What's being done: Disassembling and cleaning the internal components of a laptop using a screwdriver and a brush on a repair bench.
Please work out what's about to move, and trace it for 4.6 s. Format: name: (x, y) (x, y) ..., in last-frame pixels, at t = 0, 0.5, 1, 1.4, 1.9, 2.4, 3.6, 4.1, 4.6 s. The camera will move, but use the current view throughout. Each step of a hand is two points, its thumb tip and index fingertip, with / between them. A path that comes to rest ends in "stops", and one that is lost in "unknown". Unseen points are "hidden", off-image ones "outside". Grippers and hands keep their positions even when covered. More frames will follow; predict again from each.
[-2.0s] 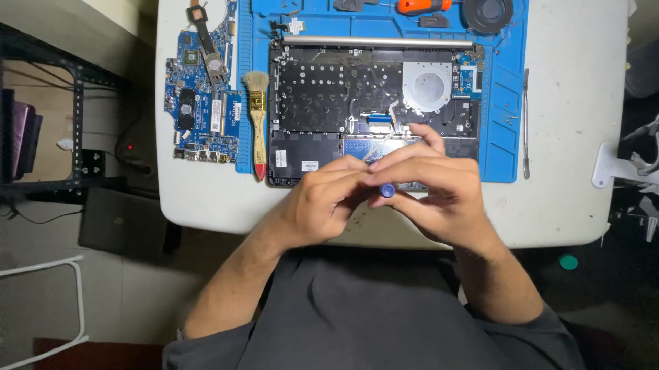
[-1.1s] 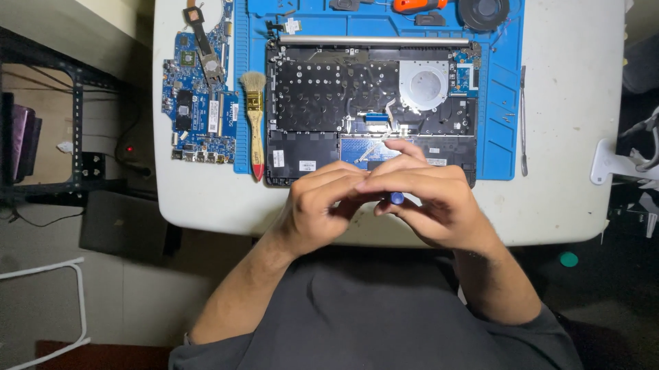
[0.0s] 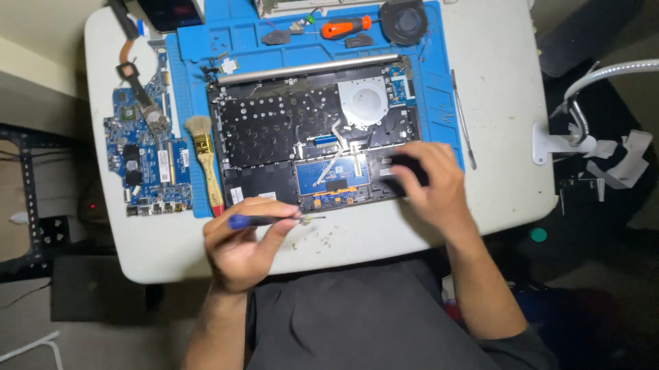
black precision screwdriver with blue cap: (276, 219) (250, 210) (231, 210) (217, 226) (266, 240) (276, 236) (348, 177) (362, 200) (368, 205)
left hand: (295, 217)/(287, 219) (261, 208)/(261, 209) (235, 207)/(242, 206) (211, 229)/(216, 220) (261, 252)/(261, 241) (274, 247)/(277, 239) (353, 184)/(349, 179) (364, 200)/(371, 194) (371, 210)/(375, 200)
right hand: (390, 168)/(396, 152) (442, 104)/(442, 102) (451, 88)/(450, 92) (385, 173)/(389, 164) (376, 193)/(381, 183) (373, 190)/(377, 183) (350, 197)/(351, 191) (366, 194)/(366, 163) (348, 203)/(372, 191)

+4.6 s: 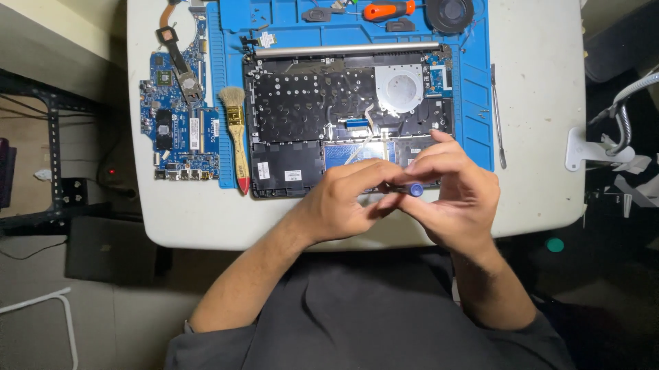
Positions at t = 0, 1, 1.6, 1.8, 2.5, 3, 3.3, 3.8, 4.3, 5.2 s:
black precision screwdriver with blue cap: (404, 189) (415, 196) (404, 195) (410, 194) (393, 189) (314, 167) (314, 165) (315, 166) (321, 169) (325, 190)
left hand: (407, 194)/(411, 185) (400, 198)/(410, 188) (401, 187)/(398, 190) (406, 184)/(401, 193) (398, 189)/(384, 192) (312, 163)/(303, 164) (317, 163)/(308, 161) (320, 160)/(307, 163) (327, 168)/(307, 171) (311, 195)/(300, 189)
right hand: (383, 185)/(410, 175) (395, 198)/(412, 187) (404, 186)/(392, 186) (407, 181)/(394, 191) (401, 188)/(401, 164) (393, 174)/(393, 163) (388, 165)/(383, 168) (381, 167)/(378, 170) (395, 171)/(397, 176) (423, 184)/(454, 179)

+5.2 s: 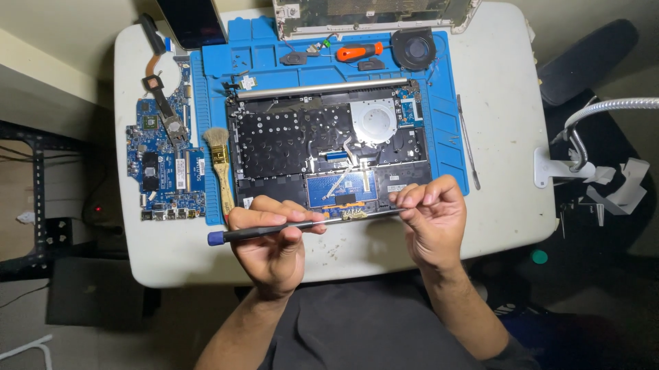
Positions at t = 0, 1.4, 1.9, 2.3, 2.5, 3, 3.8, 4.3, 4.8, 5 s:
black precision screwdriver with blue cap: (306, 224) (429, 41) (428, 44) (432, 46) (442, 51) (435, 44) (432, 55) (433, 55) (359, 64) (328, 137)
left hand: (292, 230)/(283, 224) (447, 35)/(433, 37) (446, 40)/(432, 45) (430, 52)/(457, 25) (433, 54)/(443, 54) (429, 54)/(436, 60) (440, 74)/(442, 42) (433, 63)/(431, 72) (365, 64)/(356, 56) (321, 129)/(310, 128)
right hand: (401, 209)/(430, 203) (406, 89)/(431, 73) (407, 89)/(430, 75) (453, 71)/(457, 51) (462, 58)/(481, 12) (439, 47)/(448, 7) (449, 39)/(449, 19) (436, 46)/(444, 31) (432, 98)/(439, 84) (392, 156)/(398, 143)

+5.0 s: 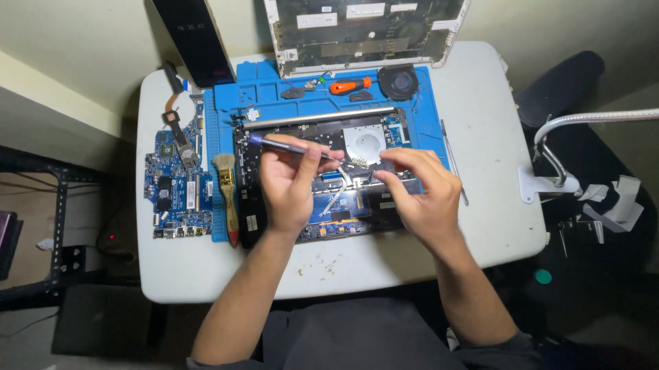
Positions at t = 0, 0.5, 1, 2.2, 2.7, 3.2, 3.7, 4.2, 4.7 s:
black precision screwdriver with blue cap: (319, 155) (296, 198) (304, 217) (295, 243) (294, 238) (291, 235) stops
left hand: (313, 148)/(304, 148) (298, 193)/(289, 194) (311, 216)/(297, 217) (280, 253)/(264, 247) (280, 245)/(267, 241) (277, 242)/(263, 236) (277, 242)/(264, 236) (273, 242)/(273, 236) (272, 240)/(271, 234)
right hand: (376, 170)/(381, 158) (344, 200)/(343, 201) (346, 198)/(346, 205) (396, 205)/(389, 205) (391, 205)/(384, 206) stops

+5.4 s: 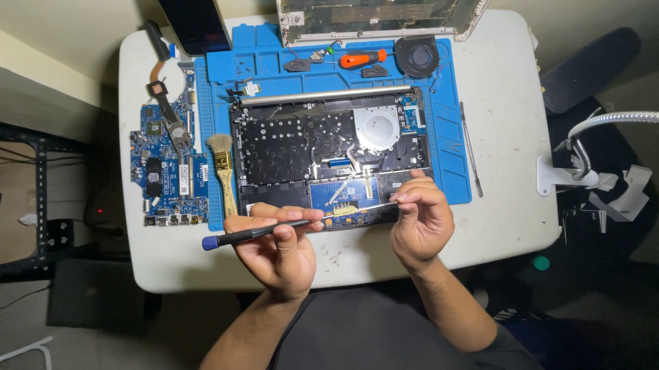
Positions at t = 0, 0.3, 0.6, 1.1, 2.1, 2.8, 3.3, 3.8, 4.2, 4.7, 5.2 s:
black precision screwdriver with blue cap: (303, 223) (305, 224) (320, 210) (469, 107) (496, 87) (484, 101) (484, 106) (475, 114) (471, 122) (469, 131) (470, 128)
left hand: (279, 228)/(272, 226) (288, 229)/(281, 225) (308, 210)/(294, 203) (434, 82)/(417, 75) (453, 80)/(436, 77) (442, 92)/(455, 85) (442, 91)/(441, 94) (435, 97)/(439, 97) (430, 105)/(439, 103) (434, 105)/(452, 102) (449, 102)/(452, 105)
right hand: (406, 202)/(398, 203) (402, 194)/(397, 197) (397, 180)/(395, 183) (412, 120)/(419, 109) (414, 117)/(433, 96) (440, 113)/(447, 88) (462, 83)/(466, 49) (449, 86)/(464, 49) (430, 88)/(468, 71) (442, 86)/(467, 60) (452, 88)/(454, 64)

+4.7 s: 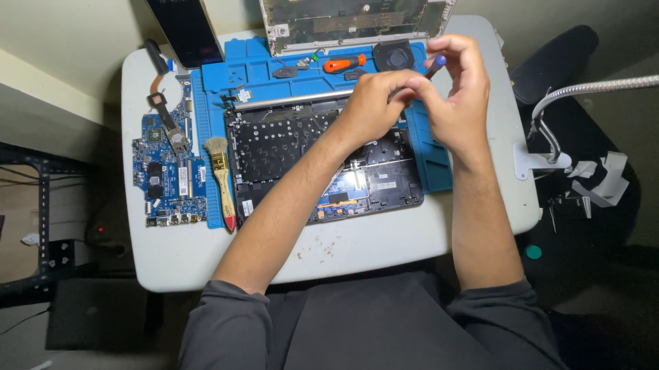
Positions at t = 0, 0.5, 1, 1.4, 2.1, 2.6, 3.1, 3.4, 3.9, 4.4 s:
black precision screwdriver with blue cap: (418, 83) (419, 81) (419, 76) (409, 87) (423, 113) (452, 99) (435, 95) (430, 93) (409, 95) (409, 95)
left hand: (411, 94)/(426, 90) (423, 89)/(426, 92) (422, 88)/(410, 100) (417, 90)/(422, 81) (312, 180)/(300, 169) (321, 191)/(314, 186) (326, 193)/(320, 192) (326, 193)/(322, 191) (329, 194)/(325, 192) (329, 200)/(326, 201)
right hand: (413, 72)/(431, 47) (423, 75)/(422, 53) (414, 75)/(422, 60) (414, 79)/(434, 39) (441, 142)/(437, 134) (461, 117)/(461, 115) (449, 118)/(451, 114) (448, 117)/(451, 111) (416, 99)/(422, 88) (312, 95)/(301, 79)

